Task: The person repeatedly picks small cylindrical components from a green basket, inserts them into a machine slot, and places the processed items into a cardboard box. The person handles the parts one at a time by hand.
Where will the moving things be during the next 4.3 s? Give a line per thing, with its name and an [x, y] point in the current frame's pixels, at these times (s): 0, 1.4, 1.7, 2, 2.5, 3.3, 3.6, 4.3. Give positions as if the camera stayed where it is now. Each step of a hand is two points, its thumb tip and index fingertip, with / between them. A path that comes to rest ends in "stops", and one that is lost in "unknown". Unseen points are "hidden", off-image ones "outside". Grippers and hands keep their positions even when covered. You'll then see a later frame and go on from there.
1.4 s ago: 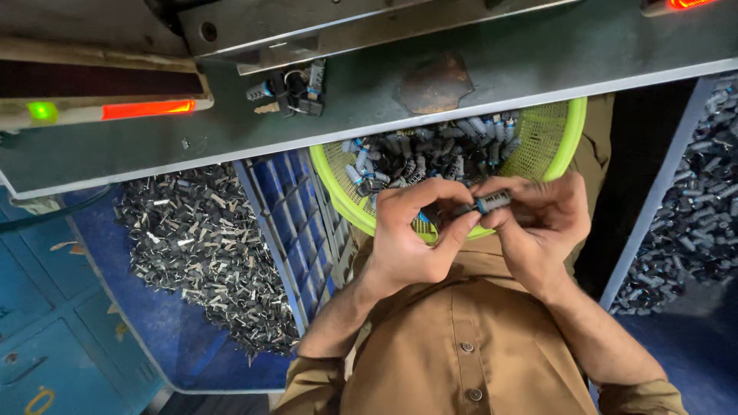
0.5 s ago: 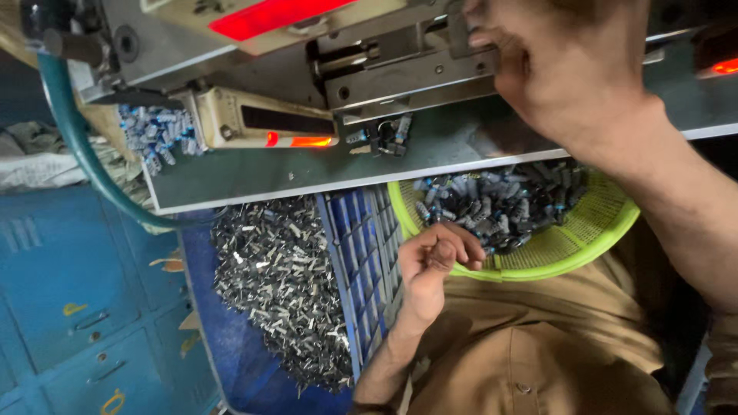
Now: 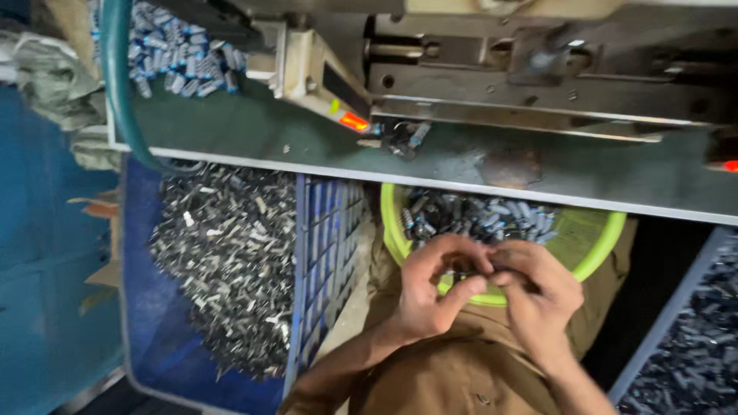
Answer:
grey lock cylinder with blue end: [496, 265] hidden [518, 55] [507, 50] [489, 42] hidden hidden hidden
grey lock cylinder with blue end: hidden hidden hidden hidden [513, 259] [549, 254] [572, 179] [553, 51]
black-headed key: hidden hidden hidden hidden [491, 251] [498, 269] hidden hidden
left hand: [479, 274]/[473, 250] [482, 251]/[479, 239] [488, 240]/[484, 234] [484, 244]/[479, 243] [498, 257]/[496, 244] [493, 270]/[490, 263] [449, 249]/[454, 245] [456, 263]/[452, 257]

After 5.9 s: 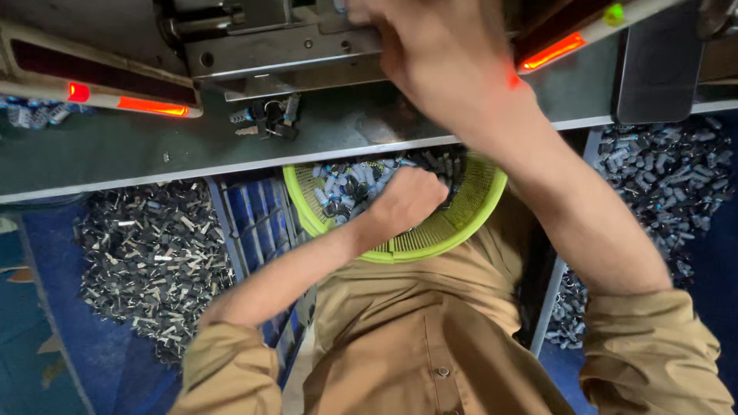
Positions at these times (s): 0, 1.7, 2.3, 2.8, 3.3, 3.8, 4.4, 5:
grey lock cylinder with blue end: hidden [368, 257] [419, 232] [421, 138] hidden hidden hidden hidden
grey lock cylinder with blue end: hidden hidden hidden hidden hidden [423, 227] [445, 189] outside
left hand: [440, 195]/[438, 196] [360, 266]/[368, 244] [396, 246]/[393, 229] [383, 249]/[385, 240] [424, 208]/[416, 206] [397, 227]/[397, 215] [365, 246]/[356, 242] [378, 218]/[382, 223]
right hand: [399, 40]/[363, 24] [389, 16]/[361, 23] [438, 228]/[452, 219] [417, 138]/[422, 119] [403, 48]/[376, 36] [424, 220]/[433, 210] [441, 187]/[451, 172] outside

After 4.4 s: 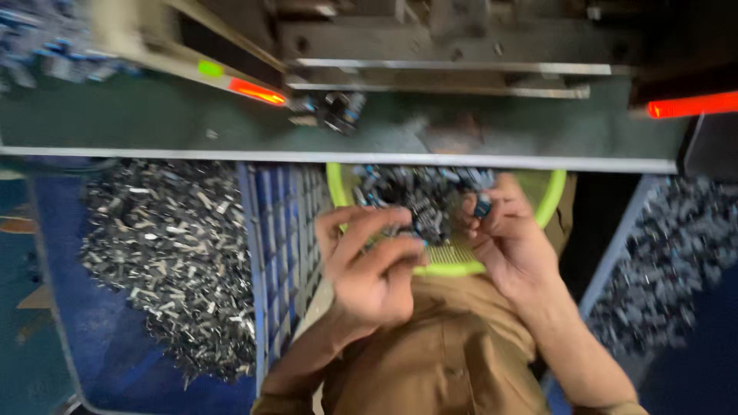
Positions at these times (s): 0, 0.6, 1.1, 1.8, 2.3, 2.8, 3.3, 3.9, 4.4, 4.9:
grey lock cylinder with blue end: [481, 206] [467, 5] outside hidden hidden hidden hidden hidden hidden hidden
grey lock cylinder with blue end: hidden hidden [426, 233] [446, 212] hidden hidden hidden hidden hidden hidden
grey lock cylinder with blue end: hidden hidden hidden hidden hidden hidden [461, 246] [494, 197] [467, 11] [463, 15]
left hand: [416, 260]/[409, 255] [419, 228]/[418, 233] [416, 225]/[407, 204] [414, 225]/[418, 217] [417, 246]/[413, 228] [444, 244]/[432, 233] [446, 245]/[443, 234] [443, 245]/[433, 226] [421, 238]/[406, 223] [439, 234]/[429, 217]
right hand: [486, 205]/[499, 192] [508, 11]/outside [442, 223]/[439, 216] [449, 216]/[469, 200] [523, 48]/[508, 54] [493, 97]/[486, 90] [464, 247]/[472, 227] [498, 188]/[517, 174] [517, 40]/[490, 45] [457, 228]/[479, 224]

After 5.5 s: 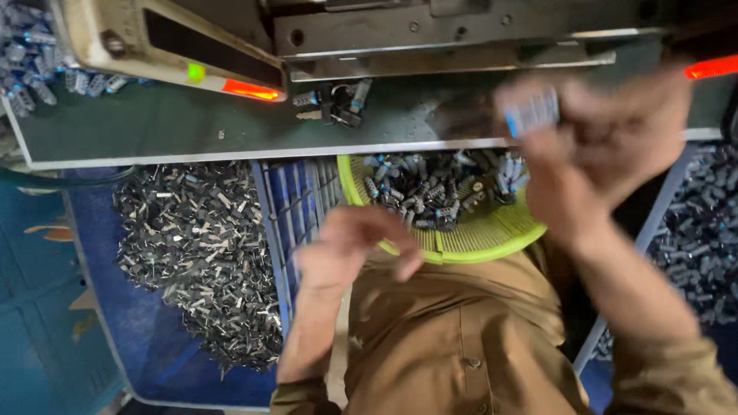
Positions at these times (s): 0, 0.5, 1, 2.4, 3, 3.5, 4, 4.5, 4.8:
grey lock cylinder with blue end: hidden hidden hidden hidden [480, 238] [509, 210] [495, 144] [475, 46] outside
left hand: [407, 248]/[413, 234] [444, 222]/[439, 209] [459, 237]/[460, 223] [457, 255]/[454, 243] [493, 259]/[466, 223] [468, 240]/[466, 226] [418, 239]/[431, 240] [416, 236]/[410, 230] [442, 225]/[436, 207]
right hand: [537, 109]/[577, 92] [502, 5]/[482, 5] [491, 222]/[485, 214] [498, 48]/[490, 45] [500, 238]/[501, 242] [499, 206]/[526, 205] [503, 7]/[476, 7] [433, 232]/[434, 202] [467, 224]/[464, 218]

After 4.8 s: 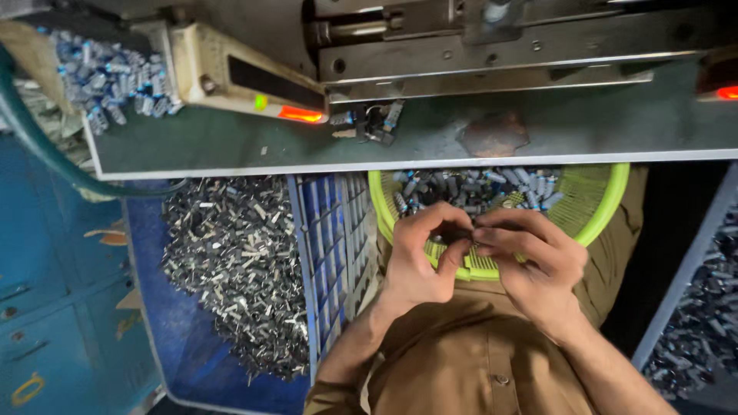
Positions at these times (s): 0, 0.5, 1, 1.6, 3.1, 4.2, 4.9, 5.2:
grey lock cylinder with blue end: [477, 234] [525, 189] hidden hidden hidden hidden hidden hidden
grey lock cylinder with blue end: hidden hidden hidden hidden hidden hidden [515, 244] [526, 216]
black-headed key: hidden hidden hidden hidden hidden hidden [490, 249] [240, 334]
left hand: [473, 243]/[467, 224] [309, 267]/[397, 283] [407, 244]/[423, 241] [447, 231]/[442, 217] unknown
right hand: [498, 242]/[496, 236] [529, 171]/[564, 164] [551, 57]/[538, 66] [471, 230]/[453, 210] unknown

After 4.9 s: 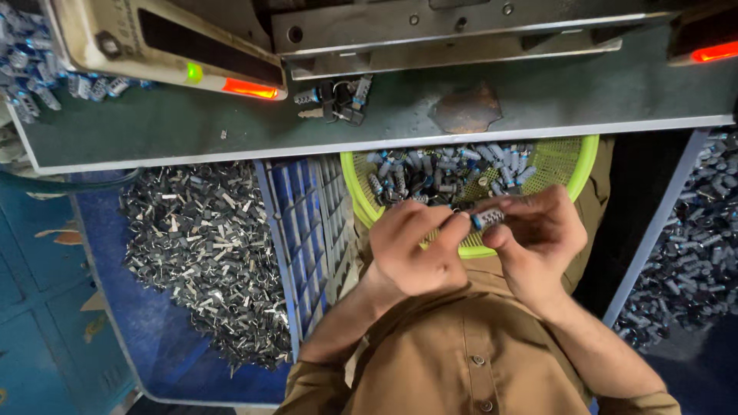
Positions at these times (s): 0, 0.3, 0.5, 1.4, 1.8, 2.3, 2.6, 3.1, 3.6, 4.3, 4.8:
grey lock cylinder with blue end: [488, 218] [498, 190] [517, 79] hidden hidden hidden hidden hidden hidden hidden hidden
grey lock cylinder with blue end: hidden hidden hidden [496, 228] [510, 230] [500, 227] [494, 228] [506, 233] [535, 203] outside outside
black-headed key: [464, 225] [209, 329] hidden hidden hidden hidden hidden hidden hidden hidden hidden
black-headed key: hidden hidden hidden hidden [495, 237] [476, 234] [472, 238] [476, 232] [456, 258] hidden hidden
left hand: [461, 237]/[467, 219] [390, 257]/[399, 234] [435, 219]/[425, 204] [482, 234]/[481, 224] [497, 247]/[493, 232] [483, 241]/[486, 223] [486, 243]/[484, 229] [486, 234]/[476, 221] [478, 258]/[483, 242] [413, 234]/[425, 240] [449, 237]/[437, 216]
right hand: [485, 217]/[514, 208] [501, 185]/[520, 181] [499, 76]/[513, 76] [501, 232]/[510, 208] [518, 228]/[530, 230] [507, 224]/[515, 216] [498, 234]/[507, 220] [515, 226]/[531, 225] [507, 217]/[540, 204] outside [474, 222]/[477, 217]

